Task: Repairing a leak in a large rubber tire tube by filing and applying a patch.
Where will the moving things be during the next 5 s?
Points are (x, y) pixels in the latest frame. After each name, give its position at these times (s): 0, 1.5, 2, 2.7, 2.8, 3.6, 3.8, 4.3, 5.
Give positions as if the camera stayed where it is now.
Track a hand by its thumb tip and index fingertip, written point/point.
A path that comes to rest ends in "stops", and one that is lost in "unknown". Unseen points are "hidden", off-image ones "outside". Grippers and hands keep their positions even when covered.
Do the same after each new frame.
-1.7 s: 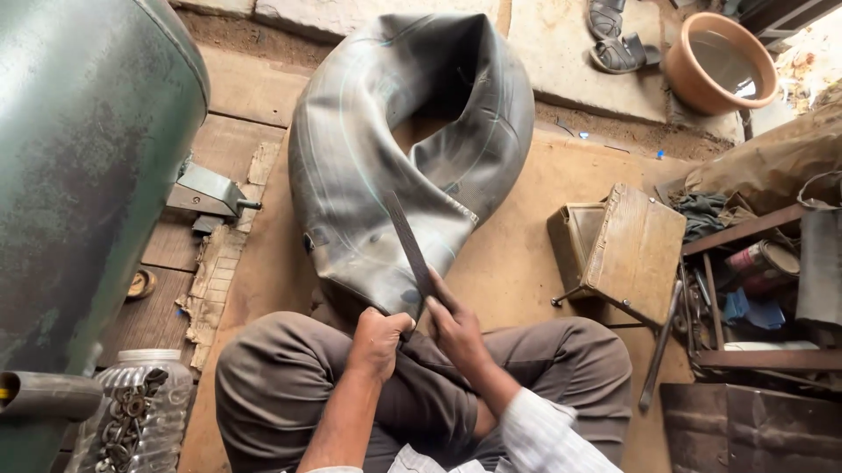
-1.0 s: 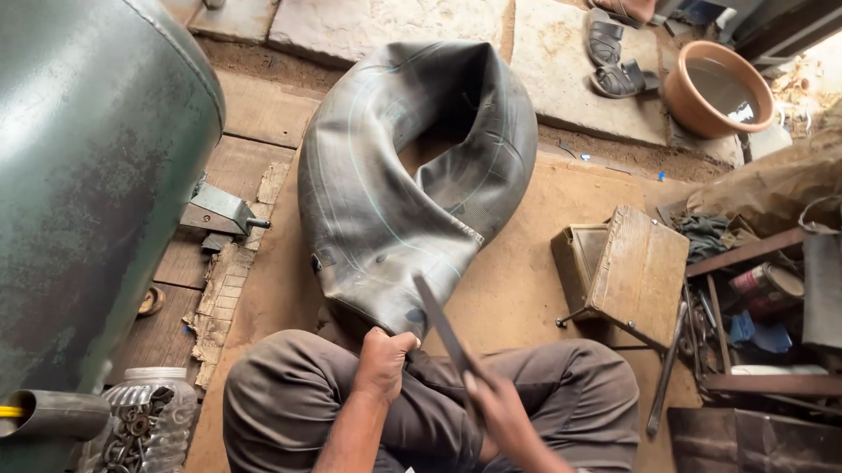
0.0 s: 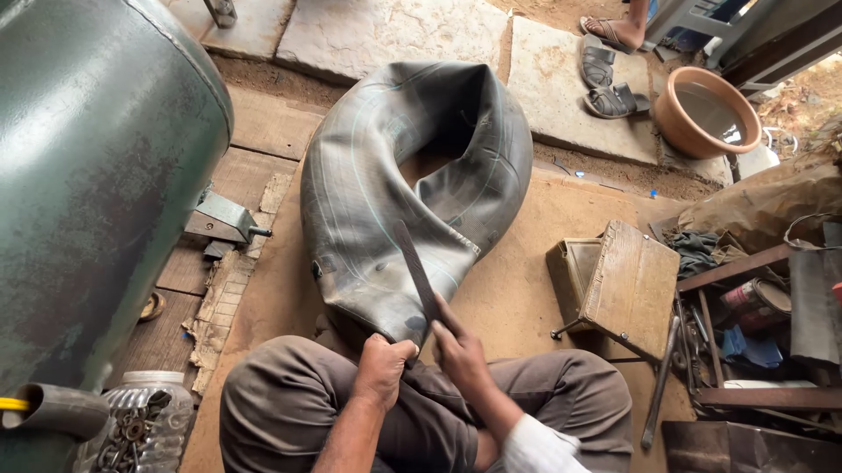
flat metal file: (418, 277) (431, 331) (447, 358) (411, 297) (405, 267) (447, 352) (419, 313) (425, 334) (402, 297)
right hand: (436, 335)/(438, 305) (456, 371)/(453, 342) (476, 433)/(471, 396) (435, 348)/(433, 315) (429, 326)/(429, 295) (476, 408)/(470, 373) (443, 364)/(441, 331) (451, 391)/(449, 353) (430, 350)/(428, 317)

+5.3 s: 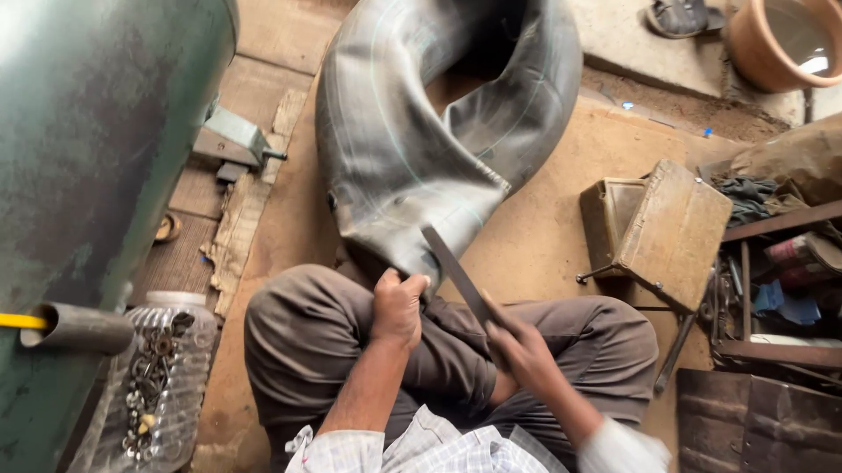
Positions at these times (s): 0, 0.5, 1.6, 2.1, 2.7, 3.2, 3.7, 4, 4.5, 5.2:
flat metal file: (459, 277) (443, 247) (435, 227) (422, 207) (429, 212) (429, 227) (438, 249) (461, 272) (446, 228) (470, 285)
left hand: (426, 279)/(423, 273) (430, 281)/(430, 272) (430, 283)/(431, 271) (432, 280)/(432, 275) (434, 283)/(432, 279) (436, 286)/(438, 279) (439, 292)/(441, 284) stops
right hand: (485, 327)/(479, 294) (471, 302)/(469, 269) (461, 290)/(460, 259) (448, 271)/(449, 240) (453, 278)/(454, 246) (452, 282)/(452, 249) (462, 306)/(464, 272) (487, 326)/(486, 291) (468, 293)/(468, 260) (499, 342)/(495, 308)

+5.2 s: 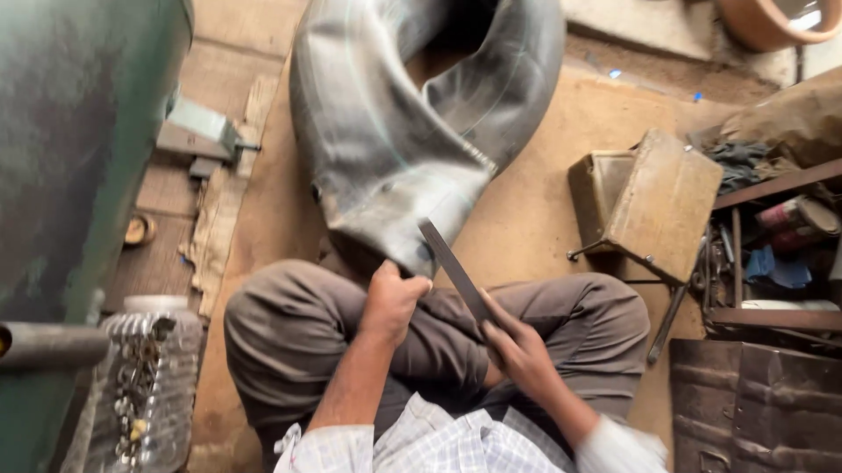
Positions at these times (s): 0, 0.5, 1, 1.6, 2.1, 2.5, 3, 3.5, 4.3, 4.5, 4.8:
flat metal file: (455, 272) (438, 230) (411, 197) (409, 205) (427, 183) (442, 266) (446, 288) (457, 293) (420, 213) (438, 239) (420, 244)
right hand: (486, 328)/(481, 294) (466, 289)/(462, 256) (439, 264)/(438, 232) (441, 270)/(439, 237) (450, 250)/(450, 222) (462, 311)/(459, 280) (470, 334)/(464, 300) (483, 340)/(477, 308) (442, 267)/(442, 237) (462, 290)/(459, 258) (448, 301)/(446, 266)

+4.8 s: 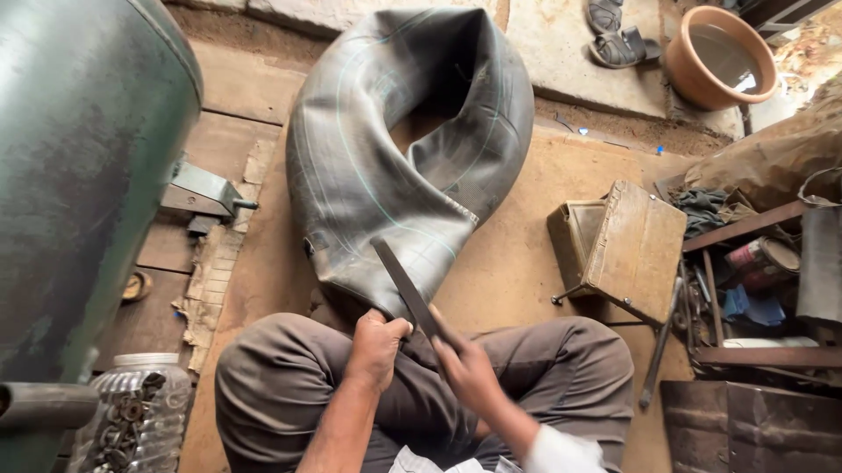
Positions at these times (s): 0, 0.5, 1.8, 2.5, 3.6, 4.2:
flat metal file: (408, 289) (426, 329) (400, 275) (411, 257) (405, 252) (415, 264)
left hand: (410, 328)/(417, 313) (408, 324)/(413, 306) (401, 315)/(398, 300) stops
right hand: (437, 344)/(434, 310) (455, 376)/(450, 339) (418, 311)/(417, 282) (437, 315)/(436, 282) (432, 310)/(430, 278) (445, 316)/(441, 283)

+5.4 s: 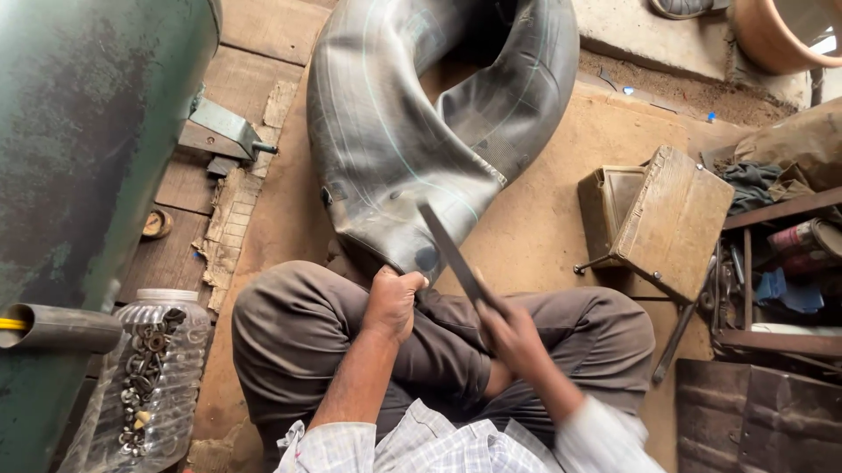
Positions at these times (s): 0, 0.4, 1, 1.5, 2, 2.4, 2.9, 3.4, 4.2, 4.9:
flat metal file: (450, 255) (428, 199) (432, 195) (423, 211) (435, 239) (454, 290) (449, 266) (443, 232) (452, 292) (422, 245)
right hand: (480, 309)/(476, 278) (449, 261)/(450, 228) (455, 261)/(457, 231) (447, 269)/(449, 236) (455, 292)/(457, 260) (480, 338)/(477, 302) (480, 319)/(476, 282) (470, 289)/(470, 256) (479, 340)/(473, 304) (450, 303)/(450, 266)

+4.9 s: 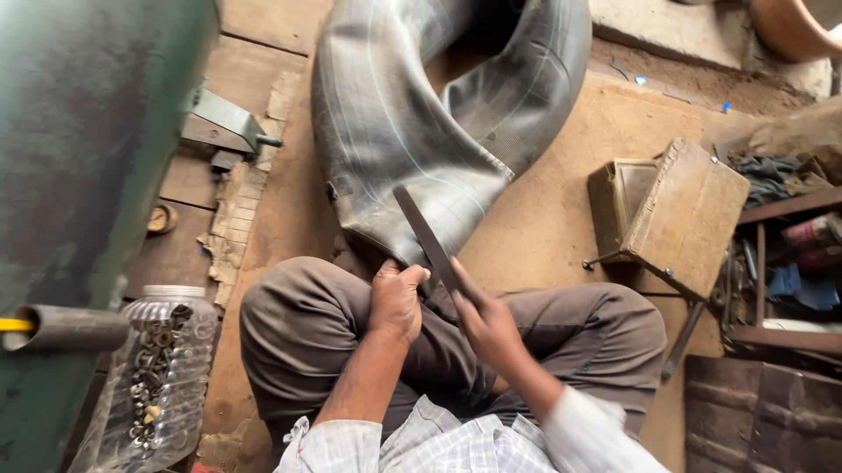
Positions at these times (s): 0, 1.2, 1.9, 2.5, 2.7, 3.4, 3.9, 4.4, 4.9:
flat metal file: (426, 239) (427, 213) (447, 198) (444, 213) (467, 295) (445, 261) (463, 289) (457, 289) (448, 250)
left hand: (425, 271)/(424, 253) (428, 275)/(430, 262) (427, 274)/(426, 269) (427, 276)/(428, 260) (427, 272)/(426, 261) (426, 269)/(418, 268) stops
right hand: (455, 299)/(455, 261) (452, 269)/(452, 235) (467, 265)/(470, 233) (466, 274)/(467, 240) (494, 347)/(490, 312) (471, 315)/(470, 280) (486, 339)/(485, 302) (484, 337)/(480, 300) (471, 303)/(469, 268)

